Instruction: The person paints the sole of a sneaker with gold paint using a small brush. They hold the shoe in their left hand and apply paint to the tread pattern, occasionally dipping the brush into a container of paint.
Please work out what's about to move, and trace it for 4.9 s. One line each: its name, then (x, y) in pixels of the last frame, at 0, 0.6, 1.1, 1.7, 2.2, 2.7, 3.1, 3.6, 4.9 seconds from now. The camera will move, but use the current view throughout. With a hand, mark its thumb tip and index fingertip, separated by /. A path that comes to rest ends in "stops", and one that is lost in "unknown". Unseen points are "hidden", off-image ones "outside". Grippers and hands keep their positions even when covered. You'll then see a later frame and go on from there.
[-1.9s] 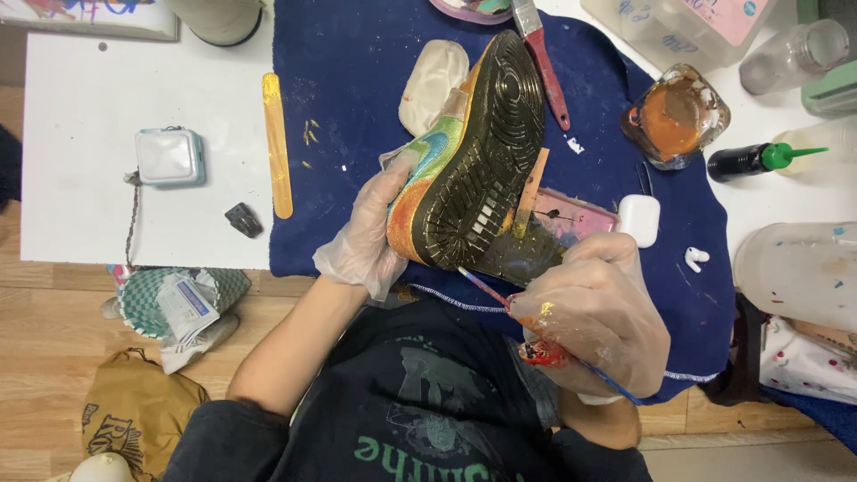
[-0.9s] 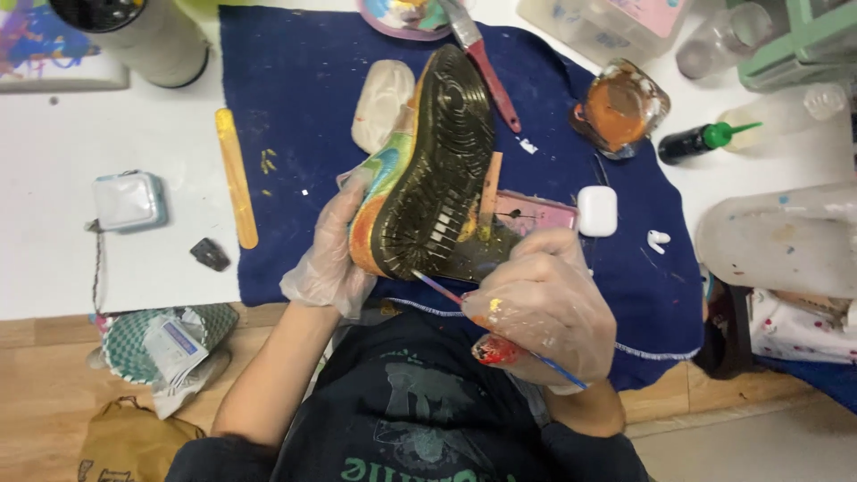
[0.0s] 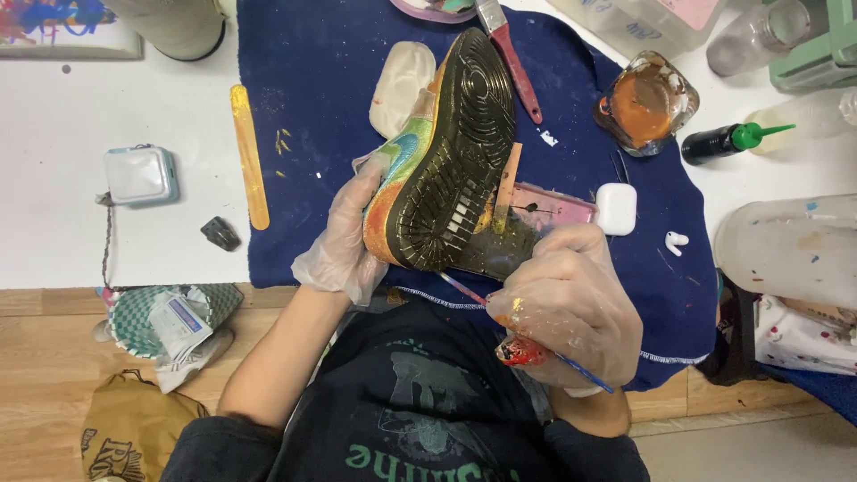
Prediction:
thin blue paintbrush: (526, 332) (563, 317) (584, 281) (533, 261) (614, 259) (603, 247) (608, 246) (614, 246) (557, 321)
right hand: (524, 351)/(494, 303) (581, 330)/(545, 302) (600, 275)/(588, 276) (541, 254)/(529, 261) (640, 248)/(614, 251) (616, 234)/(589, 246) (631, 238)/(602, 241) (624, 231)/(604, 243) (593, 316)/(533, 299)

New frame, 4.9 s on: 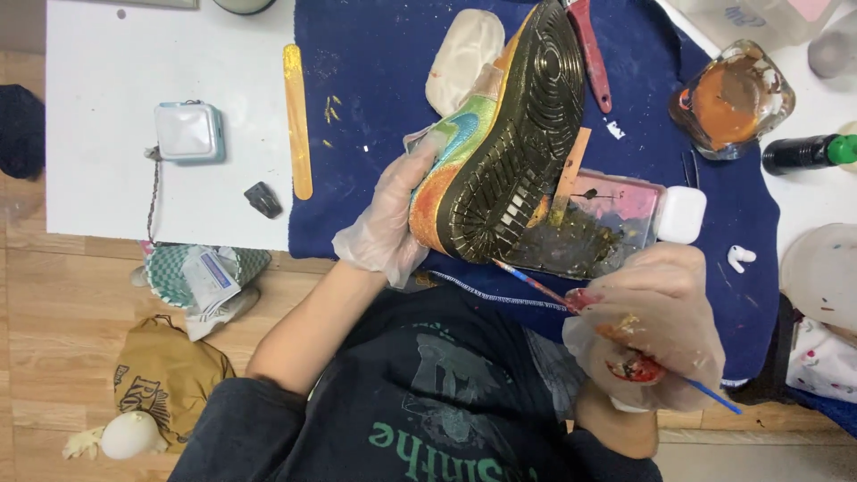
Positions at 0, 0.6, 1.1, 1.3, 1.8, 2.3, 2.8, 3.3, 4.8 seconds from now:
thin blue paintbrush: (616, 336) (596, 348) (592, 352) (592, 351) (593, 354) (591, 349) (595, 350) (595, 354) (583, 356)
right hand: (663, 338)/(589, 308) (586, 305)/(575, 311) (596, 322)/(568, 320) (603, 309)/(579, 303) (593, 301)/(576, 315) (580, 306)/(568, 320) (630, 317)/(595, 310) (616, 307)/(615, 311) (584, 344)/(564, 340)

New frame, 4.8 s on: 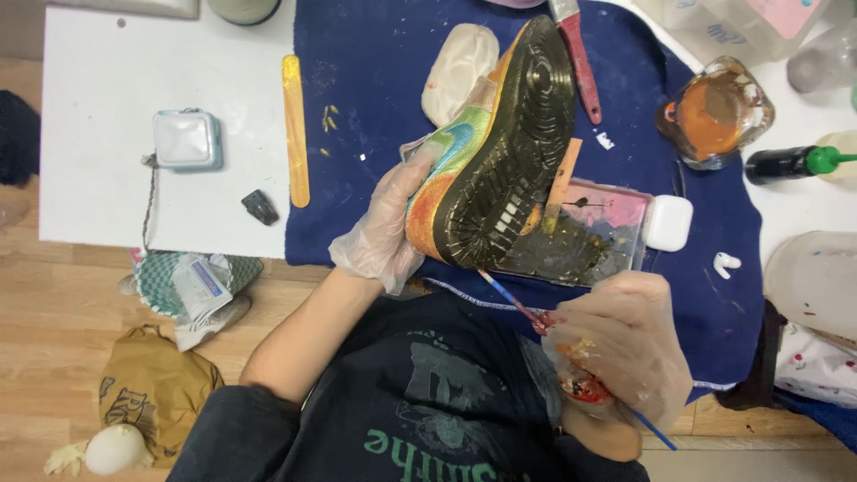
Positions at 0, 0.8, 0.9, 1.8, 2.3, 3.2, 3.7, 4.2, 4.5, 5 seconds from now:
multicolored sneaker with dark sole: (493, 147) (492, 147) (491, 148) (490, 150) (491, 150) (488, 150) (444, 126) (466, 142) (472, 144) (476, 146)
thin blue paintbrush: (576, 359) (567, 350) (567, 351) (576, 358) (581, 353) (618, 343) (686, 329) (680, 330) (673, 325) (663, 320)
left hand: (433, 155)/(460, 146) (430, 159)/(455, 147) (430, 158)/(454, 148) (431, 155)/(457, 145) (431, 156)/(458, 145) (429, 155)/(456, 144) (371, 233)/(379, 148) (367, 173)/(431, 156) (371, 170)/(435, 159) (371, 178)/(429, 156)
right hand: (576, 347)/(557, 345) (581, 311)/(549, 321) (573, 308)/(553, 319) (588, 336)/(565, 334) (587, 338)/(556, 338) (618, 357)/(607, 330) (733, 346)/(716, 334) (718, 331)/(695, 329) (711, 330)/(693, 329) (703, 326)/(679, 330)

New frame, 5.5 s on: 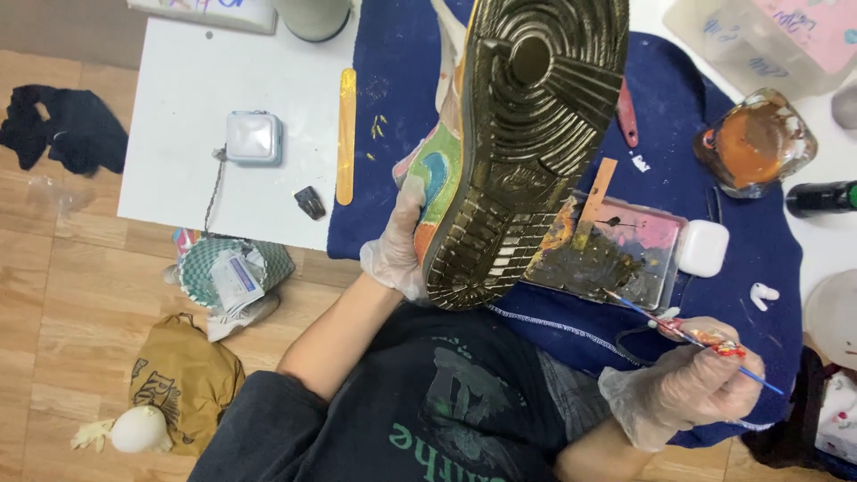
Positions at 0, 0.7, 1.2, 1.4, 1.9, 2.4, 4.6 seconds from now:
multicolored sneaker with dark sole: (516, 150) (530, 149) (521, 149) (533, 151) (492, 146) (511, 151) (513, 141)
thin blue paintbrush: (694, 341) (692, 345) (688, 343) (687, 337) (685, 318) (661, 316) (653, 278)
large translucent bottle with red cap: (833, 319) (833, 319) (833, 319) (833, 319) (833, 319) (833, 319) outside
left hand: (418, 183)/(490, 175) (436, 217)/(471, 143) (434, 200)/(480, 182) (470, 185)/(463, 164) (461, 224)/(412, 166) (476, 170)/(468, 142) (449, 158)/(489, 144)
right hand: (731, 346)/(709, 349) (731, 349)/(703, 352) (724, 348)/(688, 342) (735, 347)/(693, 342) (731, 331)/(706, 325) (694, 311)/(673, 316) outside

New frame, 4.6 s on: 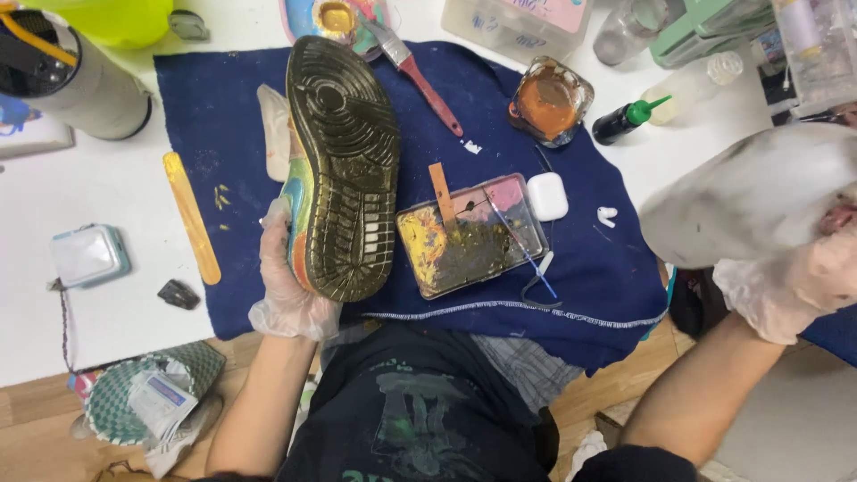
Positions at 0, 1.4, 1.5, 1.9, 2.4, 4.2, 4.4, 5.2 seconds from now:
short wooden stir stick: (443, 201) (443, 201) (443, 201) (443, 201) (443, 201) (443, 201) (443, 201) (463, 202)
large translucent bottle with red cap: (763, 201) (637, 272) (643, 275) (649, 274) (650, 276) (673, 180) stops
left hand: (285, 208)/(324, 181) (282, 212)/(318, 189) (284, 213)/(312, 190) (282, 212)/(316, 185) (287, 213)/(308, 188) (278, 192)/(319, 184) (268, 194)/(330, 172) (271, 179)/(292, 176)
right hand: (832, 212)/(844, 210) (566, 264)/(594, 265) (584, 266)/(598, 270) (566, 275)/(592, 265) (568, 268)/(595, 270) (779, 253)/(791, 250) (525, 175)/(526, 151) (484, 190)/(481, 188)

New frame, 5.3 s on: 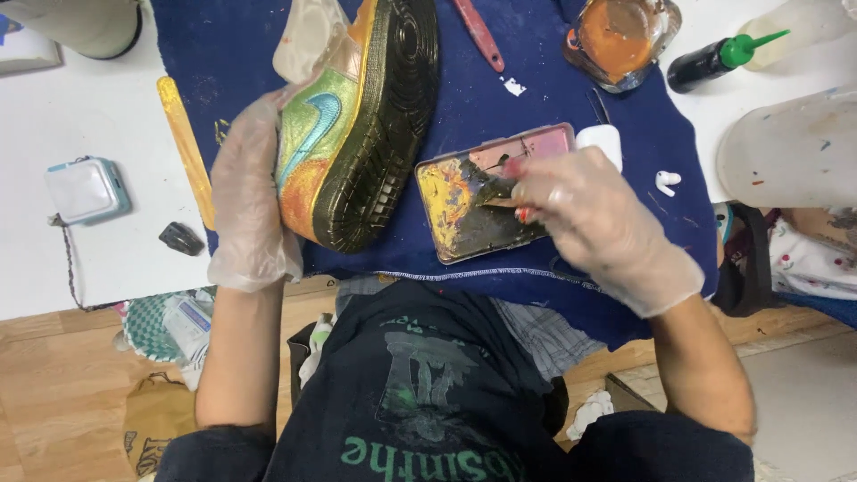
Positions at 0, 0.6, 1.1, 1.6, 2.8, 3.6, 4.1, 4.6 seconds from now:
short wooden stir stick: (509, 202) (514, 212) (507, 227) (509, 240) (511, 229) (519, 237) (488, 207) (467, 234)
left hand: (275, 113)/(286, 100) (264, 134)/(251, 109) (465, 265)/(441, 234) (453, 259)/(433, 222) (441, 249)/(430, 218) (443, 251)/(437, 219) (446, 249)/(438, 219) (442, 251)/(428, 217)
right hand: (539, 187)/(517, 192) (532, 235)/(511, 217) (549, 241)/(512, 246) (555, 250)/(513, 256) (553, 246)/(515, 239) (538, 246)/(520, 245) (518, 230)/(491, 231) (515, 248)/(487, 246)

